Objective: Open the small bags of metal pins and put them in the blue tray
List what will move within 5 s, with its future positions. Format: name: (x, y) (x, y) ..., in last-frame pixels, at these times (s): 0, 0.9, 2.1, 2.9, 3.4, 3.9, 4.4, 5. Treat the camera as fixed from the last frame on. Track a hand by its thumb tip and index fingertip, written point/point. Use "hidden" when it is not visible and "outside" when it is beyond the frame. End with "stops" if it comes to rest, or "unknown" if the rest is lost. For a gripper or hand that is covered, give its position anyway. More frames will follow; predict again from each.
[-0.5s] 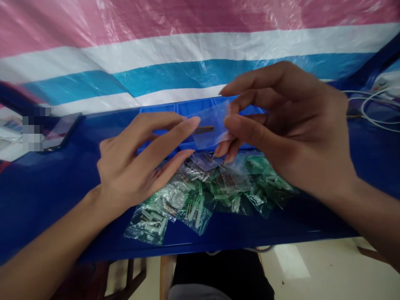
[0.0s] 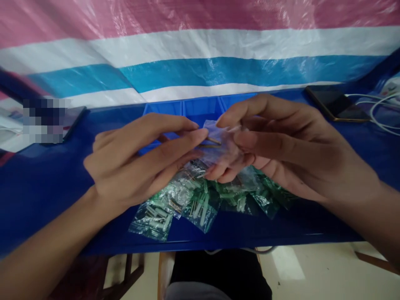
small clear bag of metal pins: (217, 143) (251, 102) (243, 123) (242, 120) stops
small clear bag of metal pins: (215, 158) (215, 158) (215, 158) (202, 160) (207, 150) (206, 144) (205, 131) (221, 131)
left hand: (187, 149)/(205, 134) (189, 133)/(205, 118) (189, 138)/(194, 133) (190, 137)/(199, 130) (189, 147)/(211, 141) (196, 147)/(214, 151) (187, 133)/(196, 137) (199, 140)/(204, 132)
right hand: (235, 137)/(220, 126) (249, 97)/(258, 80) (257, 115)/(238, 121) (216, 161)/(199, 166) (224, 140)/(226, 133) (222, 146)/(219, 145) (229, 143)/(214, 124) (228, 134)/(223, 127)

